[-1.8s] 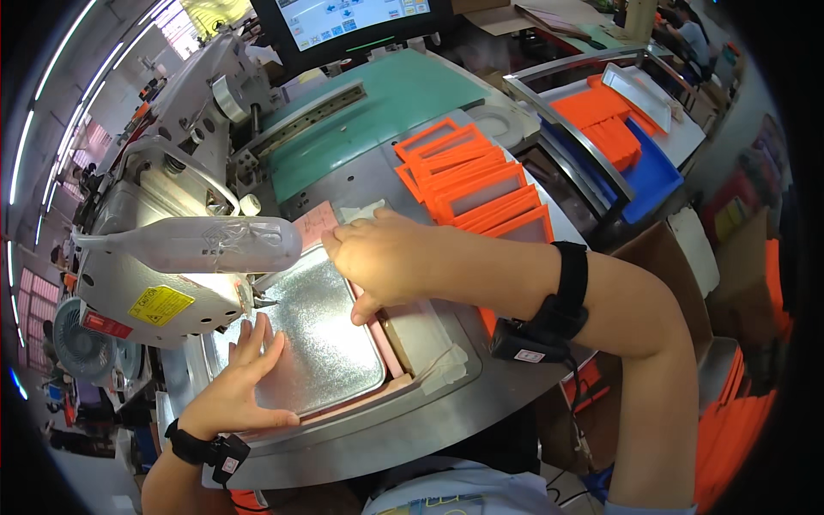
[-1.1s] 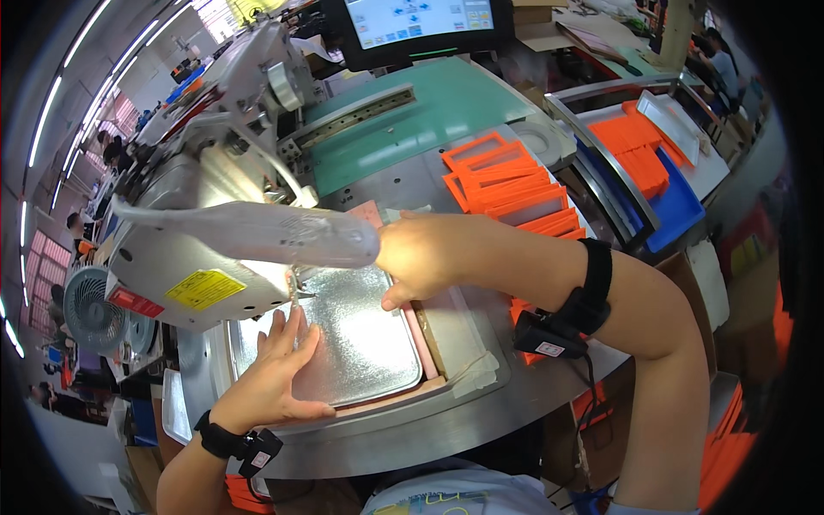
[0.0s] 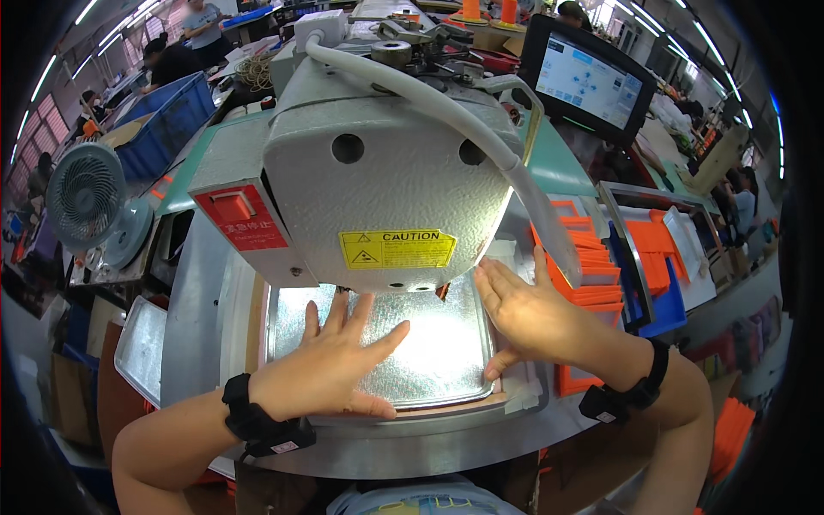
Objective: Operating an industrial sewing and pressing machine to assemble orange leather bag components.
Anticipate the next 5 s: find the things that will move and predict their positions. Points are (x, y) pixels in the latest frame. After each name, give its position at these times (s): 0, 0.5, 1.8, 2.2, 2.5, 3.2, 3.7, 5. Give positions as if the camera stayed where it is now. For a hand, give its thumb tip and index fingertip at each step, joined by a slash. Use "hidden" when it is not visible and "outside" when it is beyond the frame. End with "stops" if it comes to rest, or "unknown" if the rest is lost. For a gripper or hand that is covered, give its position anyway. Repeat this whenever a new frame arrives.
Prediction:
silver-lined orange bag panel: (381, 340) (381, 332) (380, 338) (379, 341) (367, 340) (342, 334) (344, 316) (385, 310)
right hand: (487, 378)/(484, 272) (485, 374)/(486, 266) (487, 381)/(477, 277) (484, 380)/(477, 286) (476, 381)/(469, 286) (449, 380)/(459, 301) (442, 357)/(431, 288) (462, 276)/(451, 233)

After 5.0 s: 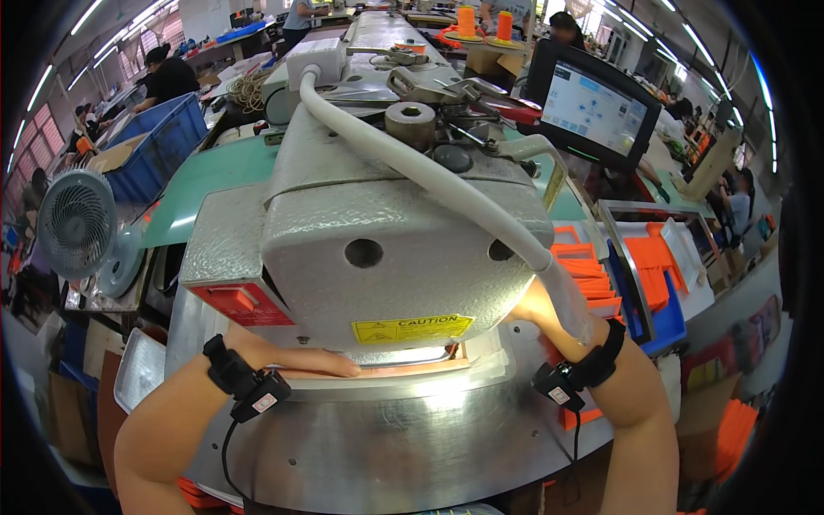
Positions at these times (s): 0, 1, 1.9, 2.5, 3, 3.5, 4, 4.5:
silver-lined orange bag panel: (386, 354) (403, 348) (381, 360) (317, 366) (268, 383) (168, 412) (177, 359) (240, 330)
left hand: (352, 371)/(347, 324) (386, 372)/(377, 331) (281, 370)/(267, 334) (203, 482)/(174, 389) (252, 441)/(234, 407) (157, 459)/(151, 419) (153, 412)/(154, 373) (191, 389)/(202, 348)
right hand: (464, 319)/(452, 271) (474, 340)/(449, 272) (482, 372)/(493, 349) (430, 363)/(438, 355) (408, 385)/(399, 366) (442, 371)/(444, 370) (389, 420)/(368, 407) (461, 318)/(459, 321)

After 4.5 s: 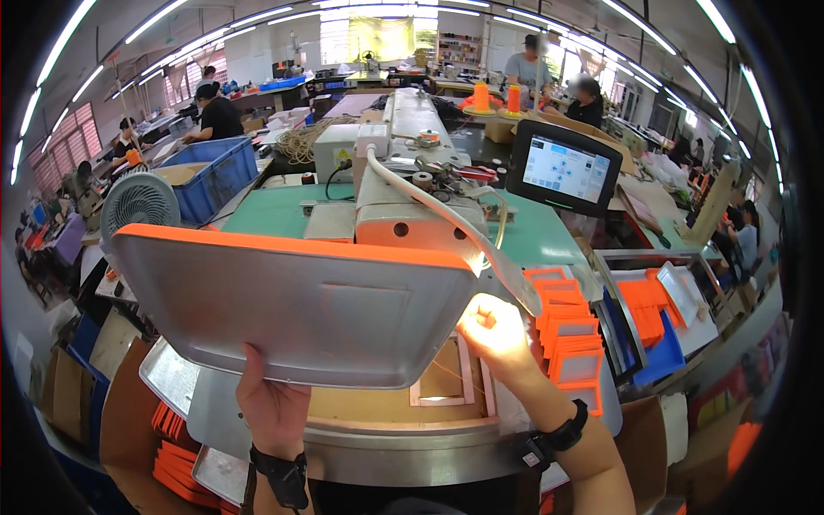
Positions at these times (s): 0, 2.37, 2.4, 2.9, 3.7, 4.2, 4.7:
silver-lined orange bag panel: (296, 309) (113, 418) (108, 409) (185, 468) (241, 465) hidden hidden
left hand: (246, 346)/(263, 318) (125, 416)/(135, 410) (121, 419)/(130, 413) (163, 482)/(156, 475) (191, 463)/(185, 459) (408, 427)/(436, 387) (334, 363)/(342, 328)
right hand: (458, 321)/(457, 324) (431, 446)/(423, 446) (431, 446)/(423, 445) (434, 442)/(424, 443) (424, 468)/(413, 463) (467, 507)/(450, 493) (589, 420)/(593, 395)

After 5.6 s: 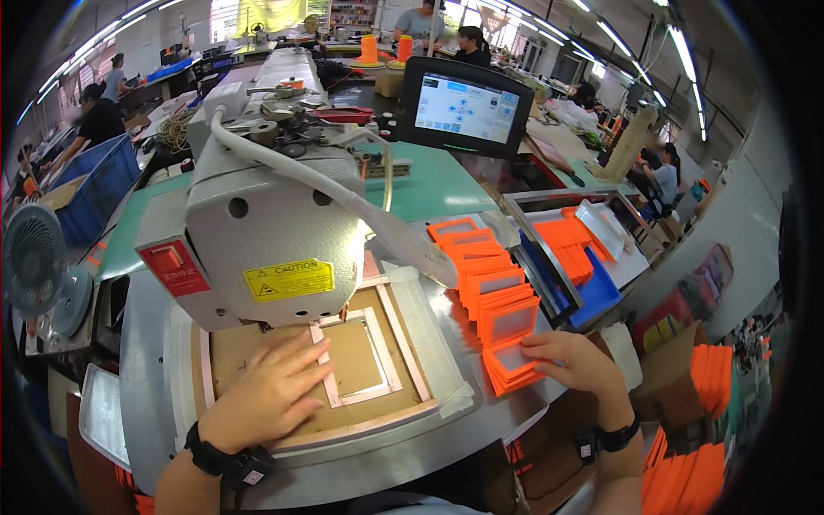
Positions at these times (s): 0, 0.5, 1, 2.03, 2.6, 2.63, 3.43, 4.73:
orange-framed clear label window: (514, 358) (473, 339) (361, 340) (367, 345) (357, 355) (358, 354) (355, 361) (352, 364)
left hand: (320, 406)/(331, 367) (291, 387)/(291, 343) (326, 425)/(351, 389) (298, 394)/(312, 369) (302, 396)/(318, 367) (302, 395)/(318, 367) (334, 391)/(337, 345) (324, 427)/(358, 403)
right hand: (537, 370)/(527, 352) (497, 319)/(490, 311) (372, 315)/(369, 312) (377, 331)/(375, 313) (373, 347)/(367, 315) (373, 348)/(367, 314) (368, 354)/(360, 322) (388, 391)/(373, 339)

